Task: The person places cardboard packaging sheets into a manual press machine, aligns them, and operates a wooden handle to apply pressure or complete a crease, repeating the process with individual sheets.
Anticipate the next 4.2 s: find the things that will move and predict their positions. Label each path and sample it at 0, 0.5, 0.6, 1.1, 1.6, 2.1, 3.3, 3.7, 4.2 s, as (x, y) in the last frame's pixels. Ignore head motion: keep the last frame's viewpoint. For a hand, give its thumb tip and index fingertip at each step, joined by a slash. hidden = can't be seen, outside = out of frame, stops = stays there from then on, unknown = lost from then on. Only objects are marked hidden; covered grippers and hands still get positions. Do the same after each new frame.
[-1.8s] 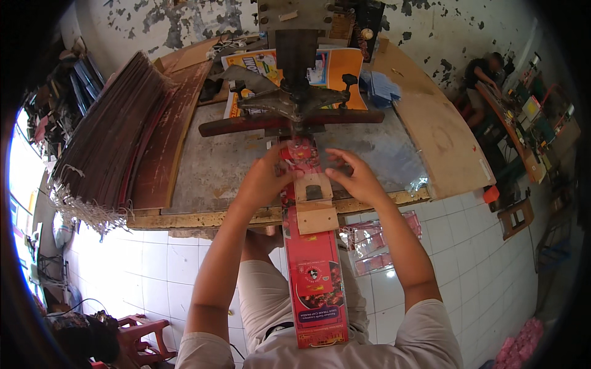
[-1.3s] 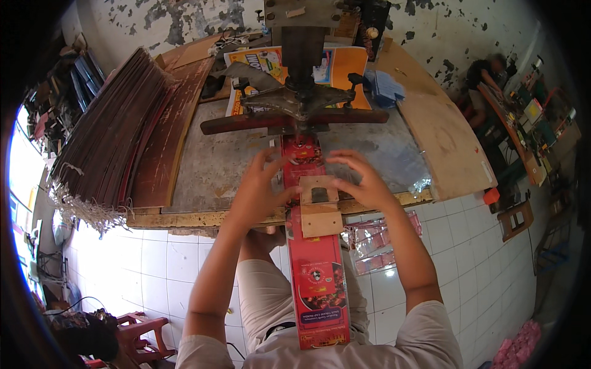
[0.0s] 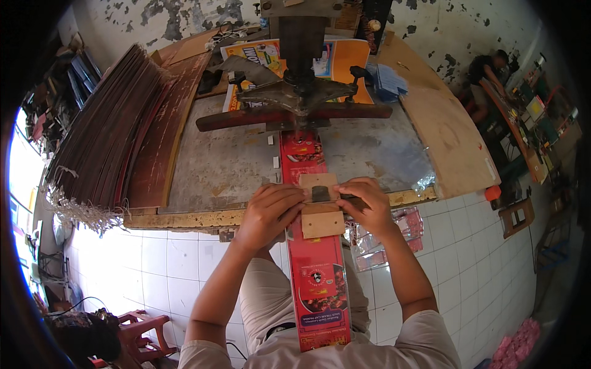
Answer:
wooden jig block: (321, 207) (322, 205) (321, 206) (330, 193) (304, 170) (301, 150) (301, 150) (304, 153) (441, 160)
left hand: (299, 208)/(303, 196) (297, 209)/(300, 194) (290, 209)/(291, 192) (288, 214)/(287, 192) (289, 213)/(286, 191) (291, 215)/(290, 192) (292, 216)/(289, 193) (290, 217)/(289, 196) (280, 226)/(274, 209)
right hand: (338, 204)/(340, 189) (343, 205)/(342, 191) (341, 220)/(337, 203) (338, 231)/(336, 208) (315, 195)/(310, 177) (307, 169)/(305, 153) (307, 167)/(307, 151) (312, 176)/(312, 160) (442, 171)/(448, 163)

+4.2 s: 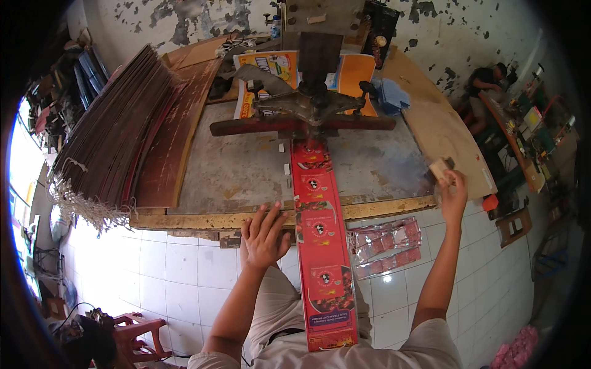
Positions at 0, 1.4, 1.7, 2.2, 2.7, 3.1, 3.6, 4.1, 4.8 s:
wooden jig block: (440, 170) (454, 172) stops
long red printed packaging strip: (321, 245) (321, 245) (321, 245) (323, 244) (323, 231) (318, 206) stops
left hand: (288, 231)/(282, 214) (284, 234)/(281, 218) (286, 233)/(283, 216) (287, 231)/(282, 212) (294, 232)/(290, 209) (302, 225)/(298, 198) stops
right hand: (441, 181)/(447, 173) (359, 223)/(364, 205) (361, 221)/(365, 205) (353, 261)/(352, 239) (343, 263)/(352, 233) (336, 230)/(342, 204) (337, 215)/(338, 196) stops

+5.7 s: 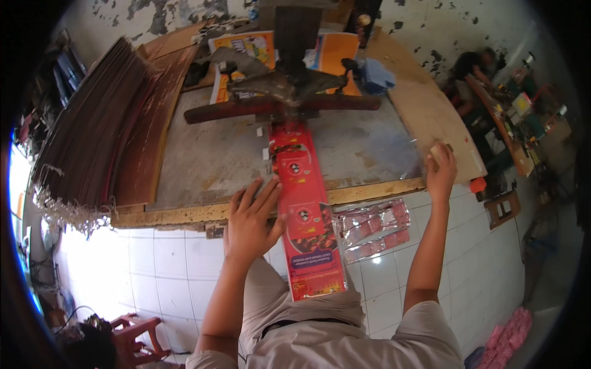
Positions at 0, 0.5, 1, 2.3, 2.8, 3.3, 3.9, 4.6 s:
wooden jig block: (439, 152) (398, 153) (320, 197) stops
right hand: (430, 155)/(436, 142) (397, 182)/(397, 163) (375, 158)/(379, 147) (335, 179)/(318, 172) (321, 210)/(317, 169) (320, 214)/(316, 169) (320, 214)/(316, 174) (323, 214)/(313, 176)

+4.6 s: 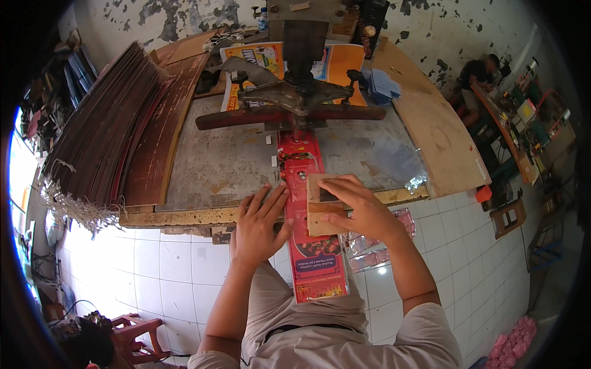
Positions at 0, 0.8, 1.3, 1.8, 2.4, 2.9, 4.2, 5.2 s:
wooden jig block: (327, 205) (327, 202) (304, 162) (299, 149) (298, 151) (299, 150) (443, 161) (443, 161)
left hand: (287, 220)/(285, 191) (288, 221)/(286, 192) (290, 219)/(286, 190) (289, 220)/(285, 191) (292, 222)/(287, 193) (290, 221)/(287, 192) (279, 229)/(277, 209) (282, 227)/(280, 207)
right hand: (329, 220)/(321, 183) (332, 238)/(326, 216) (310, 189)/(306, 169) (301, 169)/(298, 150) (303, 170)/(302, 151) (305, 170)/(306, 153) (342, 214)/(343, 196) (347, 238)/(345, 221)

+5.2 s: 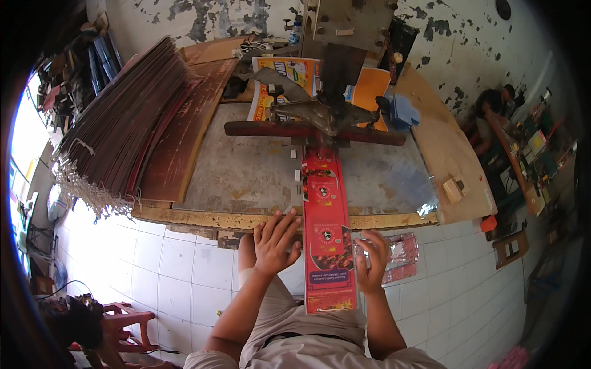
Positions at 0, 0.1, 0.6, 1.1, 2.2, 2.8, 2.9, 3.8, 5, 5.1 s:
long red printed packaging strip: (326, 221) (326, 222) (326, 218) (323, 195) (324, 202) stops
left hand: (296, 239)/(297, 220) (297, 240)/(298, 219) (299, 240)/(298, 222) (307, 239)/(308, 215) (300, 229)/(306, 207) stops
right hand: (358, 255)/(358, 239) (358, 261)/(357, 242) (349, 267)/(355, 244) (345, 229)/(348, 213) (339, 213)/(342, 194) (340, 212)/(342, 193) unknown

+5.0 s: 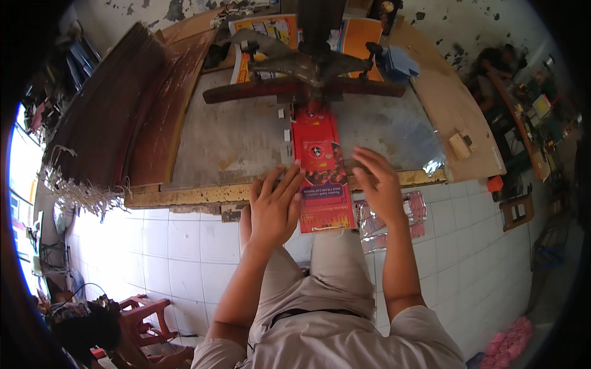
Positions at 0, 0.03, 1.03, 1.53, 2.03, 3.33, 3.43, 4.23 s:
wooden jig block: (461, 144) (461, 144) (338, 172) stops
small clear plastic piece: hidden hidden hidden hidden (419, 145) (336, 158) stops
left hand: (295, 195)/(300, 170) (294, 197)/(299, 172) (290, 208)/(290, 182) (292, 209)/(291, 182) stops
right hand: (357, 168)/(358, 150) (366, 166)/(368, 148) (345, 203)/(343, 187) (410, 139)/(414, 132) (422, 135)/(421, 134) (334, 181)/(335, 145) (333, 182)/(335, 144) (338, 181)/(345, 141)

